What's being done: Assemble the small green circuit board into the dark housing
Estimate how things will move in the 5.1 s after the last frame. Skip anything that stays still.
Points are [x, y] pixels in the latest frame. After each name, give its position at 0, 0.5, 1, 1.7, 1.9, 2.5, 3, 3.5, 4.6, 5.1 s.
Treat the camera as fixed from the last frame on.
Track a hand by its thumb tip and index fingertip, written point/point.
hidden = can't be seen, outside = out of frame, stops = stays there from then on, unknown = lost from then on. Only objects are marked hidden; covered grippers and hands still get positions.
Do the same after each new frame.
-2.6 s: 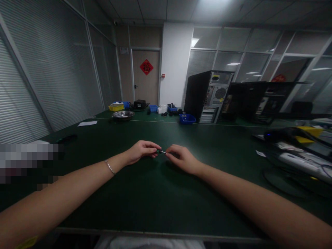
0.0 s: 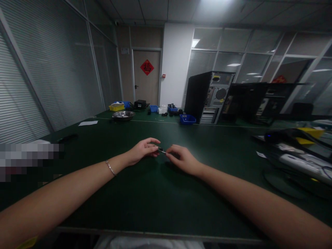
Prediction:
small dark housing: [160, 149] [153, 142] [161, 145] [160, 151] [160, 150] [160, 151] [160, 151] [160, 151] [158, 151] [157, 161]
left hand: [158, 149]/[160, 143] [158, 148]/[155, 142] [159, 147]/[162, 144] [160, 151]/[164, 148] [159, 149]/[162, 146] [160, 150]/[163, 148] [161, 150]/[163, 148] [160, 149]/[163, 148] [160, 145]/[159, 149] [162, 157]/[161, 160]

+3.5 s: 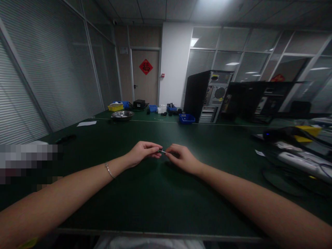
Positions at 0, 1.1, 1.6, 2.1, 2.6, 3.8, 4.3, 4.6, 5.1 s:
small dark housing: [160, 151] [157, 152] [157, 161] [155, 158] [154, 155] [160, 151] [160, 154] stops
left hand: [159, 149]/[162, 148] [159, 146]/[159, 149] [162, 158]/[161, 160] [161, 159]/[164, 160] [161, 162]/[163, 156] [161, 160]/[164, 148] [164, 163]/[163, 152] stops
right hand: [168, 155]/[165, 156] [168, 154]/[165, 155] [168, 154]/[165, 155] [167, 154]/[164, 155] [167, 158]/[164, 155] [166, 156]/[165, 150] [165, 157]/[162, 151] stops

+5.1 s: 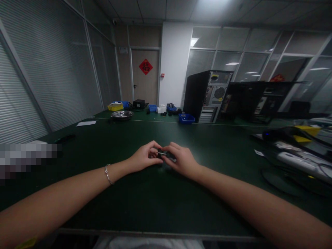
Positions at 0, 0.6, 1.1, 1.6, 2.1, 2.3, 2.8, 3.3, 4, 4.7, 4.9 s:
small dark housing: [160, 155] [161, 152] [160, 151] [160, 149] [159, 149] [159, 149] [160, 152] [160, 150] [156, 148] [157, 147] [160, 146]
left hand: [163, 162]/[162, 152] [163, 157]/[164, 149] [161, 154]/[166, 148] [161, 152]/[163, 149] [160, 152]/[162, 147] [160, 152]/[162, 147] [160, 154]/[164, 149] [160, 153]/[163, 148] [159, 152]/[158, 146] [160, 155]/[160, 148] [161, 154]/[164, 147]
right hand: [165, 158]/[161, 152] [165, 158]/[161, 149] [166, 157]/[162, 150] [167, 154]/[164, 153] [168, 154]/[166, 156] stops

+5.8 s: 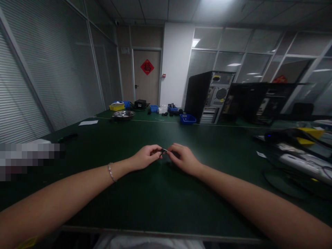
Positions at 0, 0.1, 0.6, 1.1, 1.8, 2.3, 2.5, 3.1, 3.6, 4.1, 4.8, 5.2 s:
left hand: [163, 154]/[165, 155] [162, 154]/[164, 155] [161, 150]/[163, 153] [161, 150]/[163, 153] [160, 147]/[163, 147] [161, 149]/[164, 149] [160, 149]/[164, 149] [160, 150]/[165, 150] [161, 150]/[165, 151] [161, 151]/[165, 151] [160, 151]/[165, 151] [161, 150]/[160, 146]

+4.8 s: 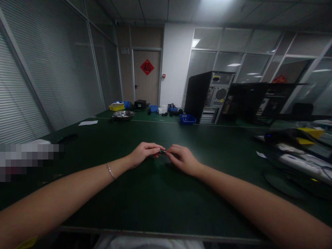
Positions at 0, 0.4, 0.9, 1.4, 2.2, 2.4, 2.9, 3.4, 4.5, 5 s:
small dark housing: [161, 152] [159, 147] [157, 145] [161, 145] [161, 147] [161, 147] [162, 150] [162, 150] [162, 152] [161, 154]

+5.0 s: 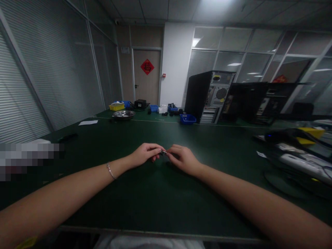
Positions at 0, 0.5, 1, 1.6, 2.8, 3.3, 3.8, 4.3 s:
small screwdriver: [168, 153] [168, 151] [168, 151] [163, 153] [160, 156] [161, 156] [161, 154] [165, 149]
small green circuit board: [162, 152] [160, 149] hidden hidden [153, 161] [153, 161] hidden hidden
small dark housing: [161, 154] [159, 150] hidden hidden [145, 161] [147, 155] [150, 154] [153, 149]
left hand: [161, 151]/[165, 151] [160, 147]/[160, 148] [162, 152]/[158, 159] [158, 158]/[157, 160] [147, 173]/[148, 161] [144, 171]/[155, 159] [149, 165]/[155, 151] [154, 158]/[157, 145]
right hand: [169, 156]/[166, 158] [169, 154]/[167, 156] [169, 154]/[166, 155] [164, 155]/[162, 157] [158, 163]/[153, 157] [158, 166]/[154, 157] [160, 165]/[156, 155] [161, 163]/[160, 149]

